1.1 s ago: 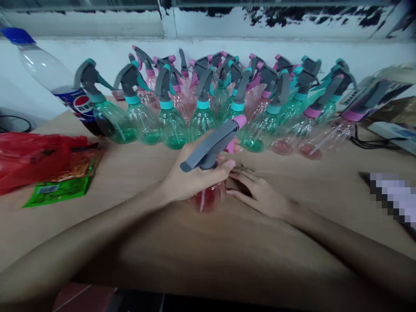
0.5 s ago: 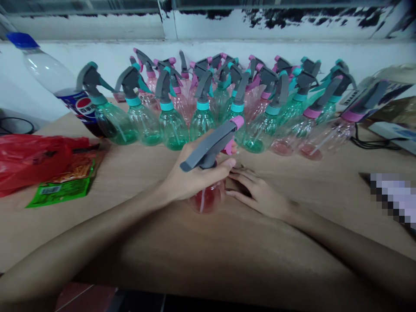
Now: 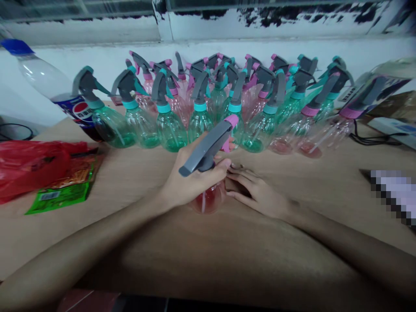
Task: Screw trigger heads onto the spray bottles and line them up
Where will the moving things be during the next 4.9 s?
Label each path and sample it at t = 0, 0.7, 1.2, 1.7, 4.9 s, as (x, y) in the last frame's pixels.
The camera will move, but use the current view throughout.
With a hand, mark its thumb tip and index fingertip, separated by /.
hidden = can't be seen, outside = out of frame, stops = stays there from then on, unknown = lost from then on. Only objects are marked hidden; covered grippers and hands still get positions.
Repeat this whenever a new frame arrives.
pink spray bottle with grey trigger: (207, 175) (206, 176) (208, 173) (209, 171) (382, 132)
green spray bottle with grey trigger: (106, 116) (106, 116) (106, 116) (106, 116) (94, 124)
left hand: (227, 161)/(229, 141) (228, 160)/(223, 156) unknown
right hand: (230, 195)/(224, 175) (229, 195)/(223, 175) (230, 195)/(224, 175) (224, 206)/(223, 175) (235, 215)/(231, 209)

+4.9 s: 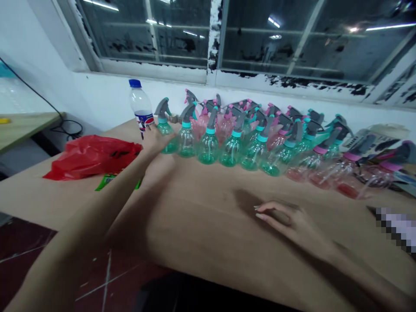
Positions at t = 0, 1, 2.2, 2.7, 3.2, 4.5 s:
green spray bottle with grey trigger: (166, 132) (229, 178) (284, 194) (282, 193) (279, 192) (279, 186)
left hand: (179, 131)/(156, 126) (240, 187)/(215, 168) (296, 190)/(313, 176) unknown
right hand: (263, 217)/(258, 214) (255, 225)/(255, 190) (272, 240)/(263, 185) unknown

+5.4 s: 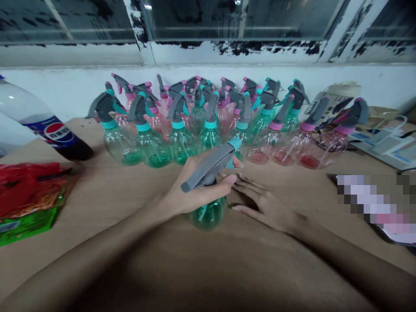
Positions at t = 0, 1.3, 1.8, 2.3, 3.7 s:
left hand: (235, 179)/(238, 168) (236, 179)/(237, 177) (240, 184)/(244, 168) (242, 185)/(246, 166) (236, 195)/(235, 164)

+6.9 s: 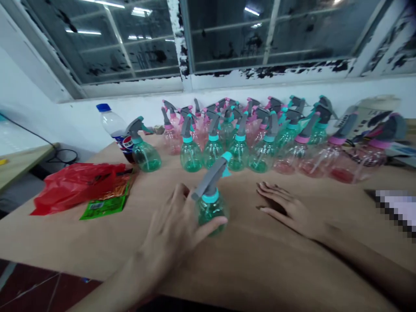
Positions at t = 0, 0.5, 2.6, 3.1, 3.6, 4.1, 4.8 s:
green spray bottle with grey trigger: (193, 171) (251, 200) (252, 194) stops

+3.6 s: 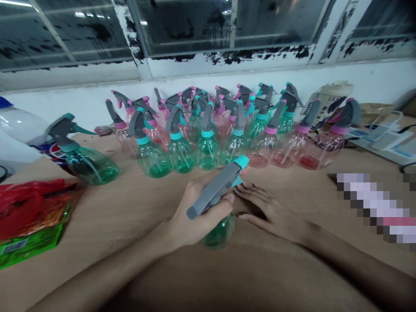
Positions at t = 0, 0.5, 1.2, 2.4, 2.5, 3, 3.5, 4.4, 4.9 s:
left hand: (230, 195)/(222, 204) (232, 193)/(239, 189) (227, 198)/(227, 199) (234, 194)/(229, 200) (235, 194)/(231, 199) (230, 195)/(240, 189) (231, 197)/(240, 186) (237, 195)/(242, 188) (238, 195)/(242, 178)

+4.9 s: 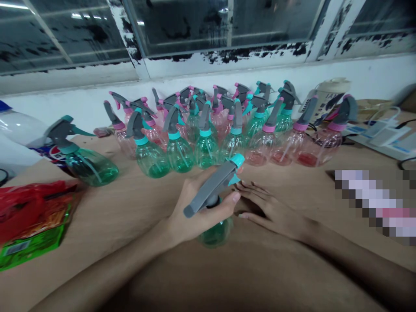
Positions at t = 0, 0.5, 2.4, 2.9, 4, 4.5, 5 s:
green spray bottle with grey trigger: (214, 208) (214, 207) hidden (115, 155) stops
green spray bottle with grey trigger: (148, 150) (148, 150) (148, 150) (148, 150) (213, 232) (221, 221) (224, 215)

